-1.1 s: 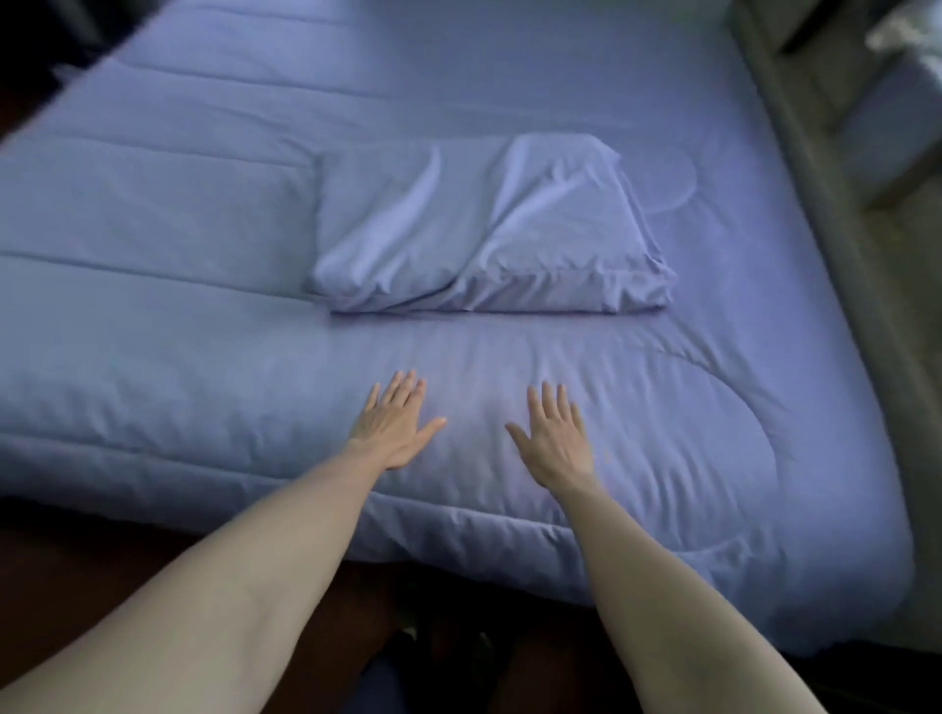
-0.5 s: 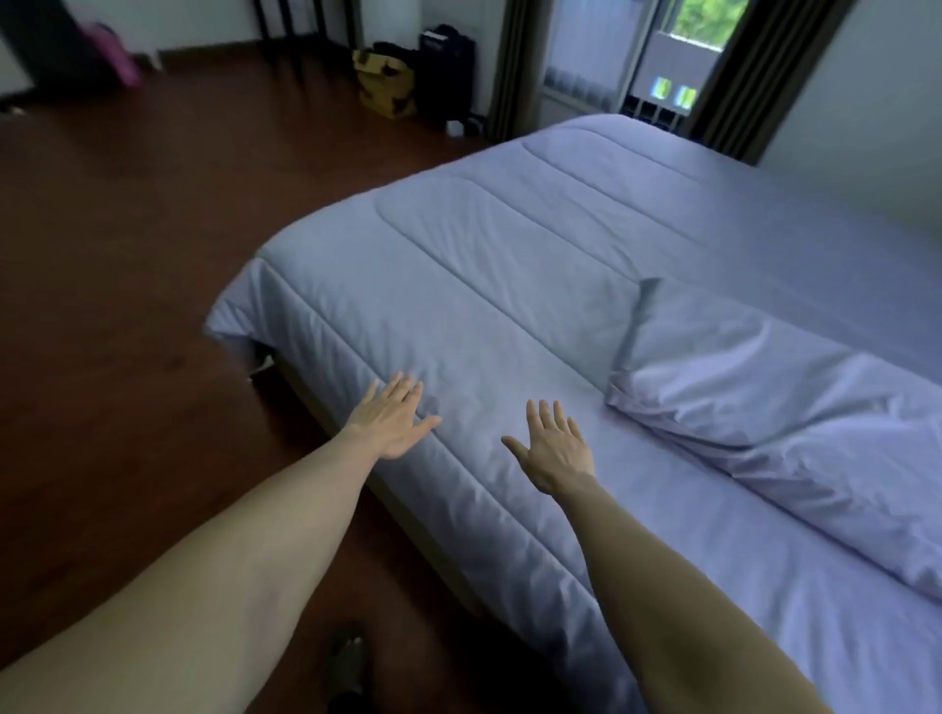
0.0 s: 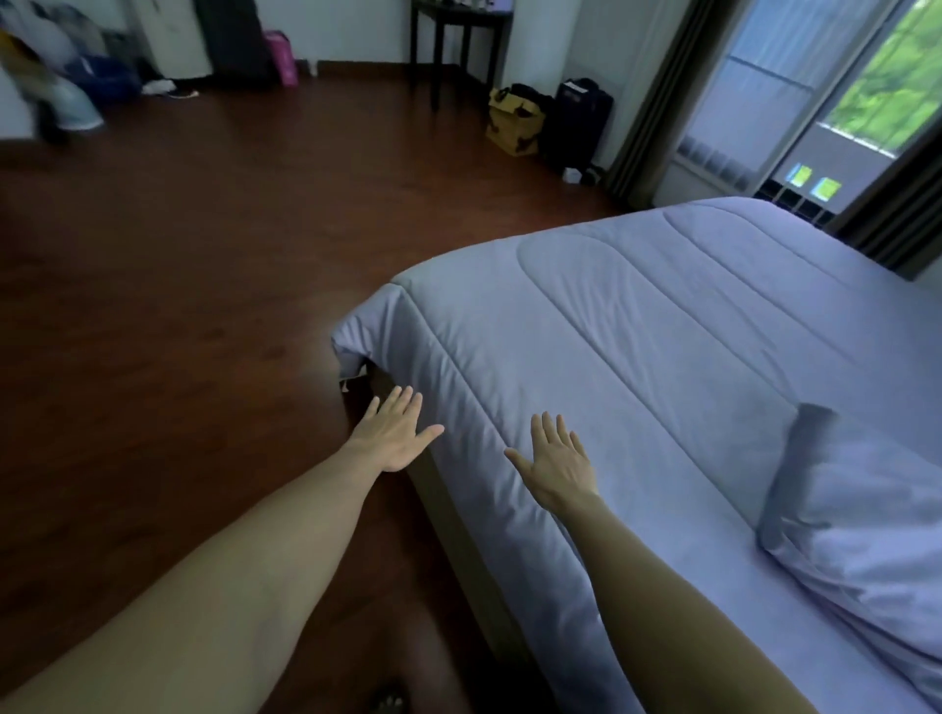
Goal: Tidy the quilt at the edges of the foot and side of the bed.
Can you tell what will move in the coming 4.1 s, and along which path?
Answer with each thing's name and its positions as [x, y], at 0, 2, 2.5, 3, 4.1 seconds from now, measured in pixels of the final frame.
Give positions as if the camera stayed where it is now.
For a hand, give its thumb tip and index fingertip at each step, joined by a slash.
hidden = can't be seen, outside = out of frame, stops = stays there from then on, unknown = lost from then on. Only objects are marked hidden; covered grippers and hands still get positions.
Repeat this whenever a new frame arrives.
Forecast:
lavender quilt: [677, 383] [486, 332] [474, 318] [486, 324] [617, 238]
left hand: [436, 421]/[413, 386] [339, 354]/[349, 367] [300, 319]/[284, 310] [294, 324]/[288, 314] [462, 340]/[463, 318]
right hand: [506, 442]/[537, 408] [439, 340]/[445, 315] [433, 331]/[443, 314] [439, 326]/[449, 307] [507, 361]/[524, 344]

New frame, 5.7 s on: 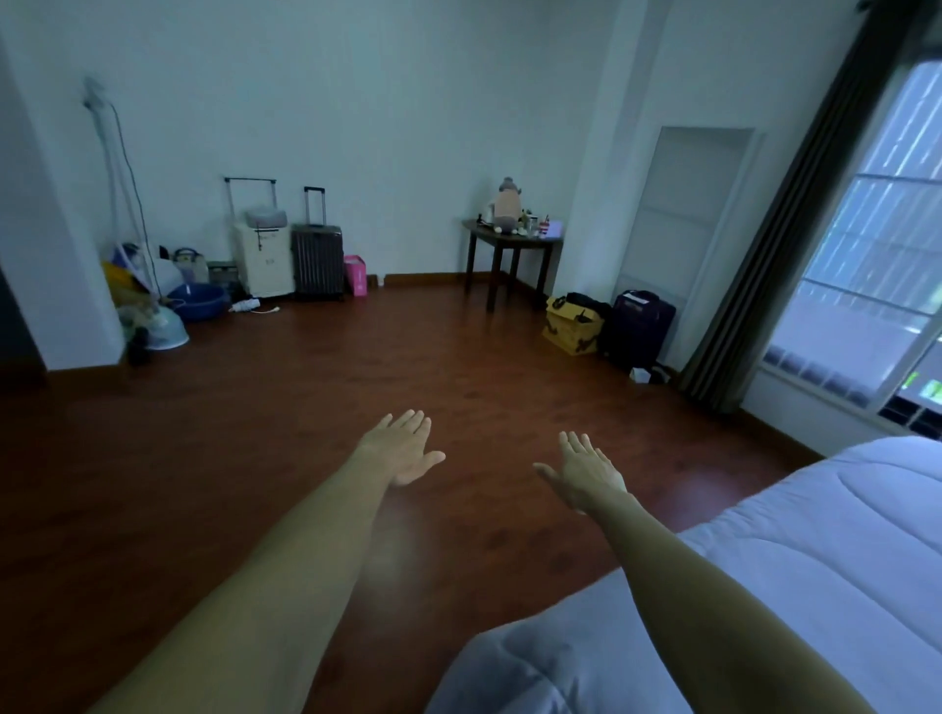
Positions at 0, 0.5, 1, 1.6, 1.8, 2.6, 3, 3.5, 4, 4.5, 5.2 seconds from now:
lavender quilt: [824, 581] [824, 581] [824, 581] [824, 581] [824, 581] [824, 581] [824, 581] [824, 581] [824, 581] [824, 581] outside
right hand: [537, 459]/[566, 427] [489, 396]/[519, 375] [516, 341]/[541, 327] [573, 327]/[601, 326] [601, 328]/[630, 328] [730, 331]/[759, 331] [780, 332]/[808, 336] [847, 361]/[878, 367] [906, 398]/[937, 408] outside outside

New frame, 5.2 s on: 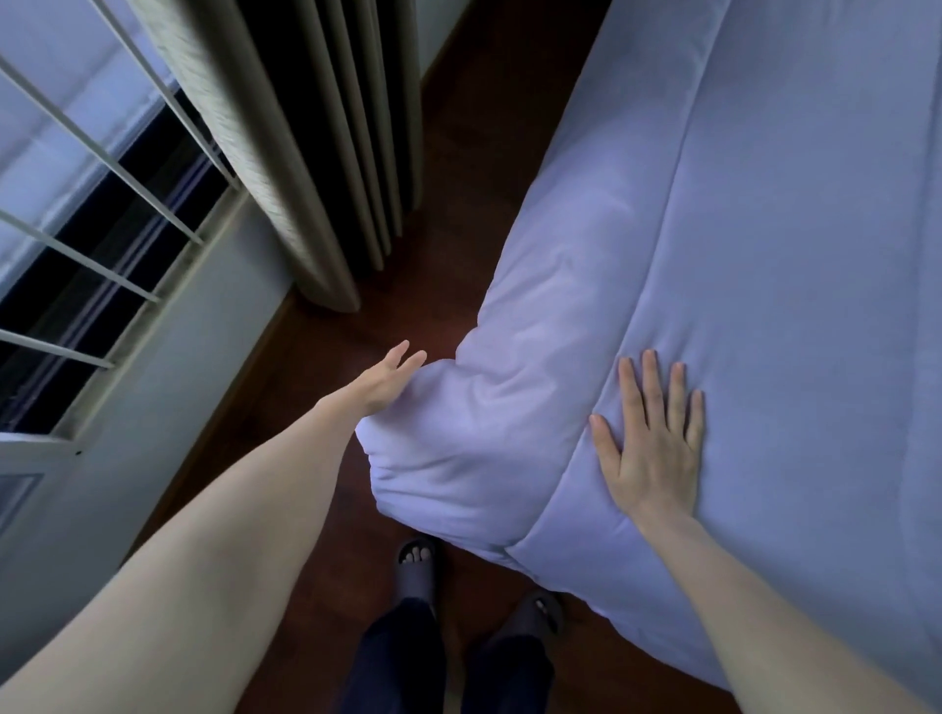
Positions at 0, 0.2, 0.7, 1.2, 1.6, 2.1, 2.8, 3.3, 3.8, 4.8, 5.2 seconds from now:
lavender quilt: [714, 317] [706, 328] [729, 335] [910, 186] stops
left hand: [426, 352]/[408, 341] [418, 370]/[410, 356] [322, 359]/[350, 318] [467, 373]/[454, 318] [610, 463]/[618, 399] [611, 464]/[616, 398] [660, 407]/[631, 298] outside outside outside outside
right hand: [601, 415]/[635, 364] [600, 414]/[634, 363] [618, 419]/[653, 368] [642, 438]/[685, 397] [711, 541]/[771, 519] [771, 530]/[828, 509] [870, 454]/[915, 394] outside outside outside outside

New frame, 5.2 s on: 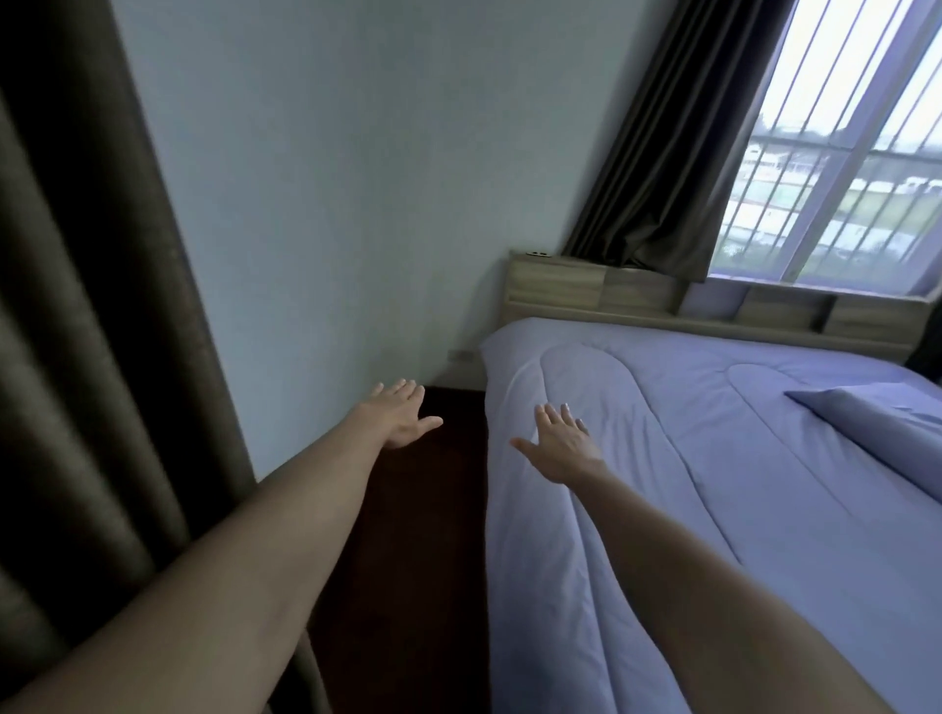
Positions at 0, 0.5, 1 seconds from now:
left hand: [438, 417]/[419, 379] [465, 321]/[455, 303] [486, 297]/[479, 285]
right hand: [514, 435]/[542, 400] [510, 338]/[532, 323] [519, 308]/[538, 299]

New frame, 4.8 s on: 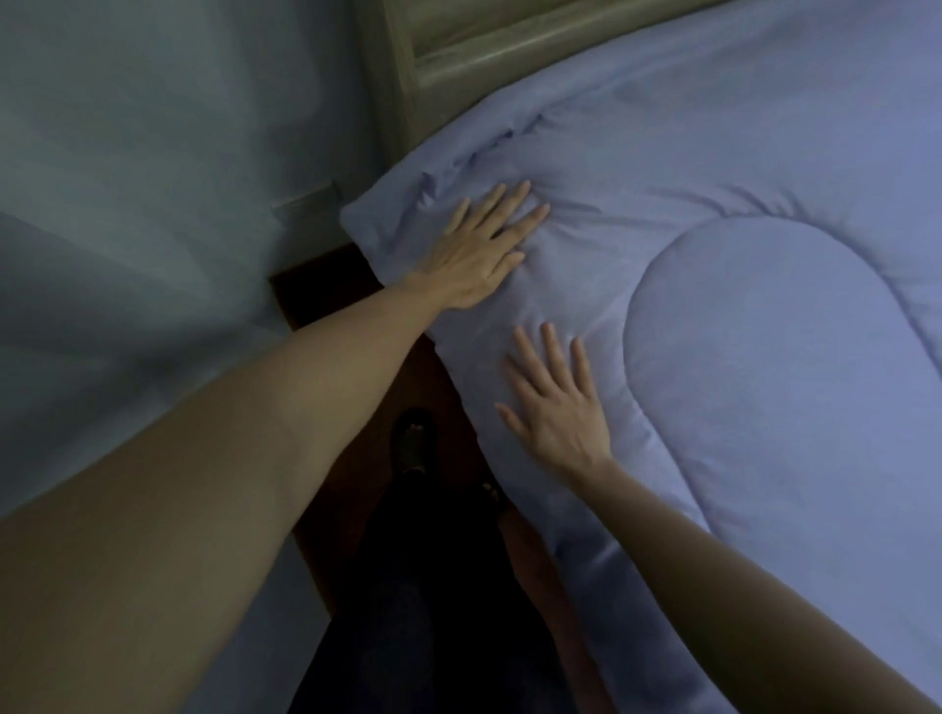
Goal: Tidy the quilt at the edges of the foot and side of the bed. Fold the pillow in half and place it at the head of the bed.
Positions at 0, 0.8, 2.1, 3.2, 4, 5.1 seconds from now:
left hand: [516, 249]/[538, 205] [603, 316]/[619, 263] [612, 307]/[620, 221] unknown
right hand: [503, 401]/[510, 356] [587, 447]/[603, 395] [588, 406]/[617, 368] unknown

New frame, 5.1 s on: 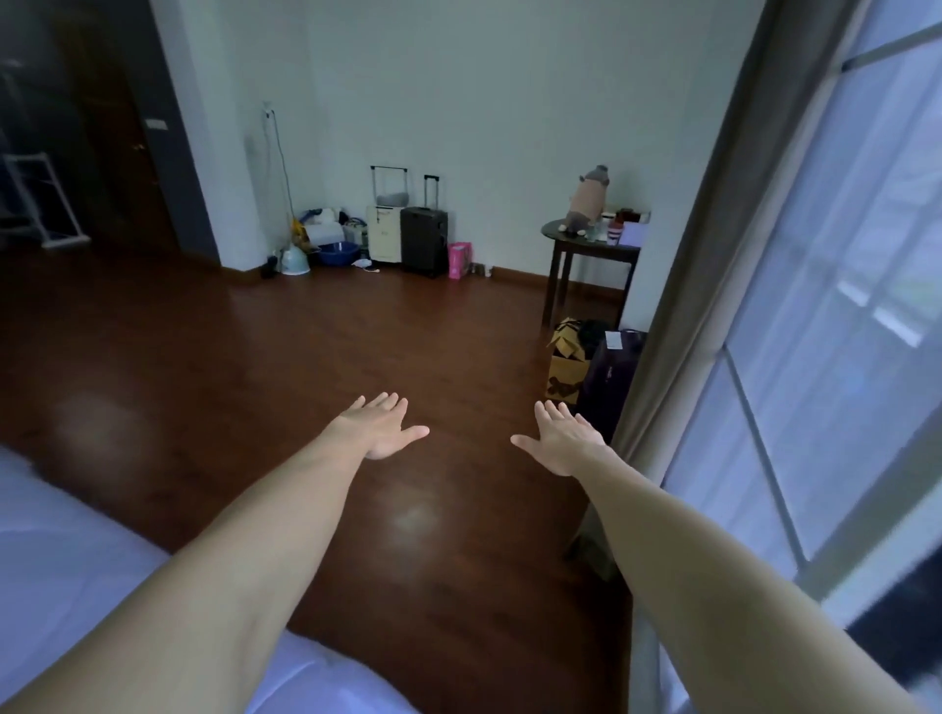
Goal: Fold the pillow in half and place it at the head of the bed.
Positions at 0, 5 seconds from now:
left hand: [425, 423]/[401, 392] outside
right hand: [514, 430]/[539, 395] outside

